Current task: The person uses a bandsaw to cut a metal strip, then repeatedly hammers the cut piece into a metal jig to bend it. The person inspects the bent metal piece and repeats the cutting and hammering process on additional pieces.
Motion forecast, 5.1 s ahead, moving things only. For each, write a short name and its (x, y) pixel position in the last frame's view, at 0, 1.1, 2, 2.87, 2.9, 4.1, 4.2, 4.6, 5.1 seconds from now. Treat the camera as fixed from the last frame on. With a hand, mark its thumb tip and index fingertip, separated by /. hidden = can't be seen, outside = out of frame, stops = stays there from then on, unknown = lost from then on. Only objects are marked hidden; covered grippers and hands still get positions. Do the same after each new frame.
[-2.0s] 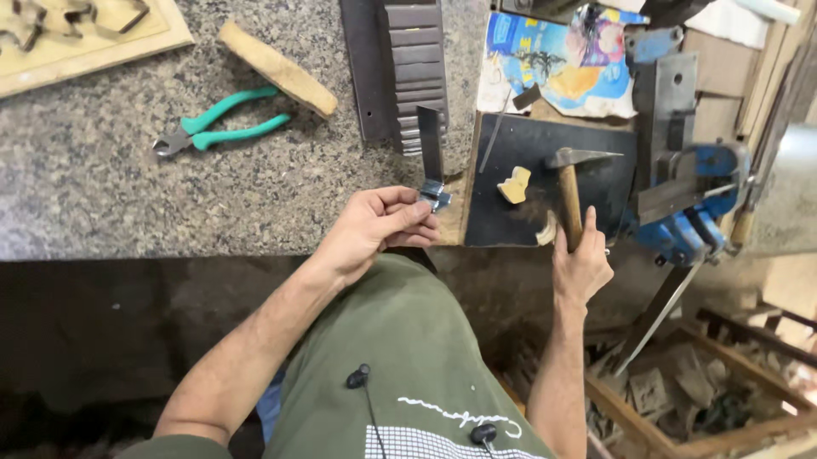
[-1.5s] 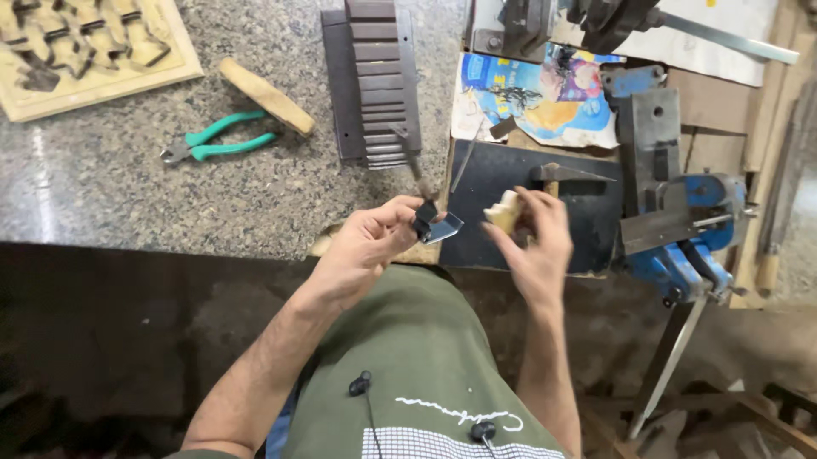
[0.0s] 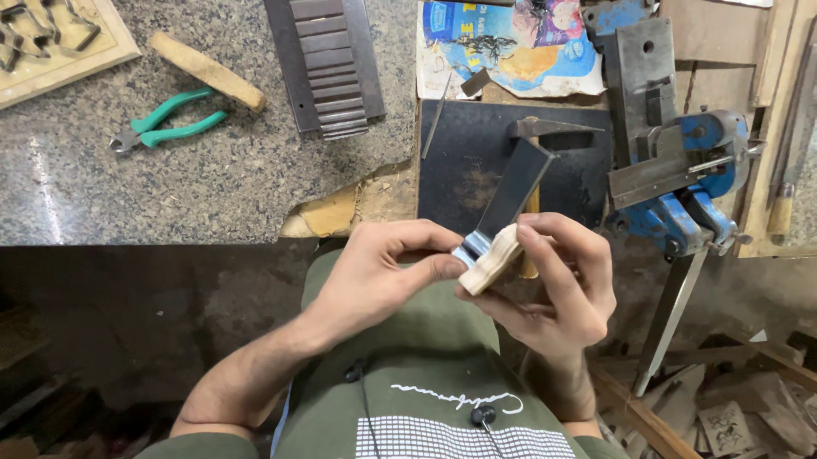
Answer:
wooden-handled hammer: (532, 191) (532, 191) (532, 191) (490, 168) (474, 172) (384, 187) (371, 180) stops
bent metal strip: (503, 207) (505, 204) (338, 166) (353, 136) (351, 137) (362, 141) stops
small wavy wooden template: (493, 260) (498, 267) (454, 183) (446, 156) stops
left hand: (454, 264)/(466, 252) (456, 278)/(467, 262) (349, 190)/(347, 184) (352, 151)/(359, 157) (353, 151)/(359, 157) (361, 150)/(365, 156) stops
right hand: (458, 286)/(523, 230) (465, 283)/(531, 236) (439, 196)/(460, 153) (491, 245)/(528, 218) (480, 254)/(523, 224) (405, 273)/(440, 256) (404, 273)/(419, 245) (406, 276)/(426, 249) (407, 267)/(435, 246)

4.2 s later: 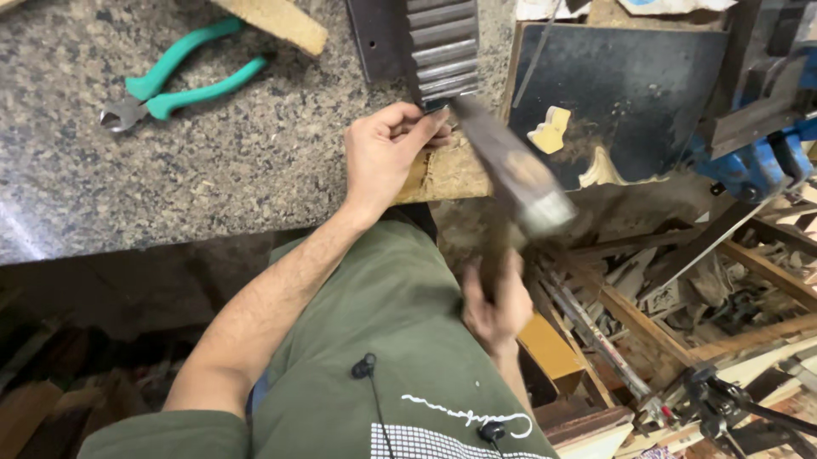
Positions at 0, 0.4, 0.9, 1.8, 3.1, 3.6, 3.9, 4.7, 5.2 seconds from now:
wooden-handled hammer: (511, 210) (506, 206) (546, 231) (511, 206) (497, 193) (546, 231) (542, 218) (507, 206) (661, 121)
bent metal strip: (438, 103) (437, 107) (437, 101) (436, 107) (431, 106) (448, 91) (443, 90) (445, 92) (476, 103)
left hand: (439, 120)/(443, 126) (441, 119)/(444, 125) (439, 115)/(440, 126) (443, 114)/(447, 123) (441, 112)/(449, 122) (443, 112)/(447, 123) (443, 111)/(447, 121) (439, 108)/(444, 122) (464, 160)/(474, 157)
right hand: (478, 272)/(511, 253) (475, 272)/(517, 255) (492, 275)/(542, 263) (472, 275)/(511, 255) (470, 271)/(506, 246) (487, 279)/(493, 277) (485, 275)/(539, 261) (480, 268)/(512, 242) (641, 174)/(688, 147)

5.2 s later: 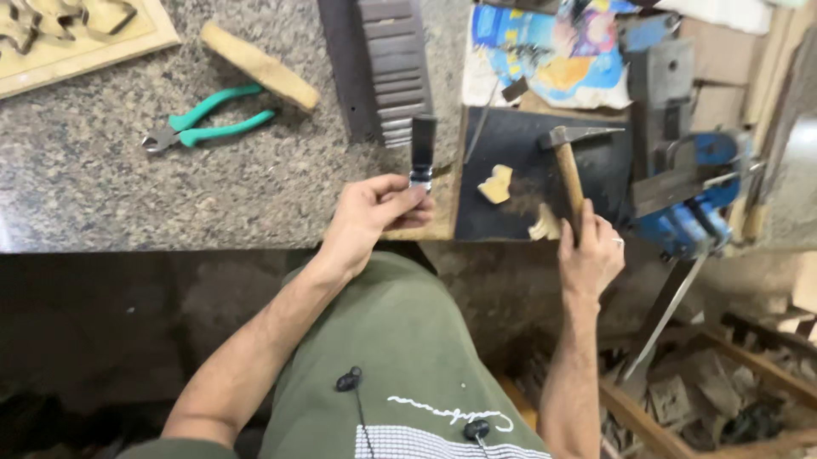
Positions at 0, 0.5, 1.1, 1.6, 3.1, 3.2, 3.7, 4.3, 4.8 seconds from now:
wooden-handled hammer: (569, 179) (599, 178) (599, 178) (599, 178) (599, 178) (599, 178) (599, 178) (560, 173) (575, 190)
bent metal strip: (421, 156) (486, 175) (542, 200) (547, 221) (562, 198) (561, 191) (553, 186) (378, 148) (387, 144)
small wavy wooden template: (495, 185) (539, 196) (584, 241) (574, 240) (554, 240) (551, 237) (541, 233) (488, 176) (488, 176)
left hand: (414, 194)/(423, 195) (478, 205)/(487, 197) (531, 256)/(533, 247) (532, 248)/(534, 240) (533, 241)/(532, 239) (533, 243)/(532, 237) (527, 242)/(527, 226) (389, 176)/(383, 166) (390, 165)/(375, 152)
right hand: (566, 220)/(592, 196) (528, 217)/(558, 176) (565, 276)/(639, 216) (553, 278)/(634, 207) (531, 267)/(613, 212) (531, 267)/(609, 210) (525, 256)/(599, 203) (531, 210)/(574, 184) (543, 250)/(566, 230)

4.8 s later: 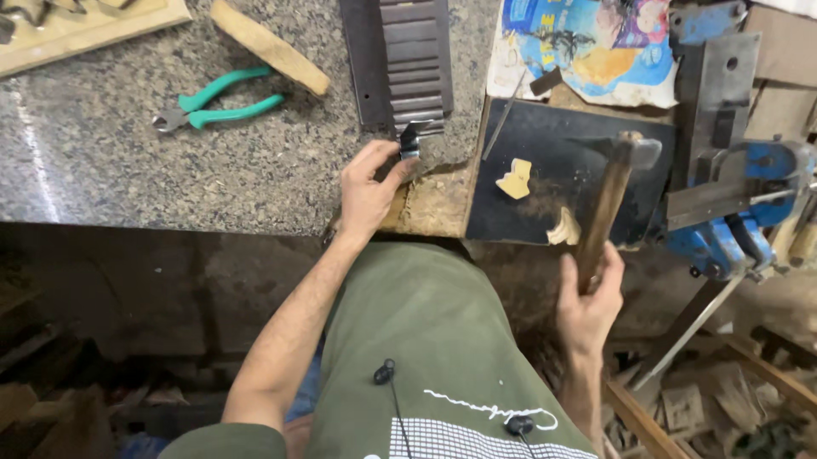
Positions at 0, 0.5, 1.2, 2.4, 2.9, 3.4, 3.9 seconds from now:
wooden-handled hammer: (610, 198) (484, 237) (500, 244) (489, 237) (467, 226) (500, 261) (533, 289)
bent metal strip: (410, 138) (419, 150) (425, 146) stops
right hand: (567, 260)/(595, 241) (459, 288)/(489, 268) (456, 292)/(492, 284) (448, 286)/(477, 273) (444, 289)/(472, 278) (443, 289)/(469, 273) (468, 323)/(508, 327)

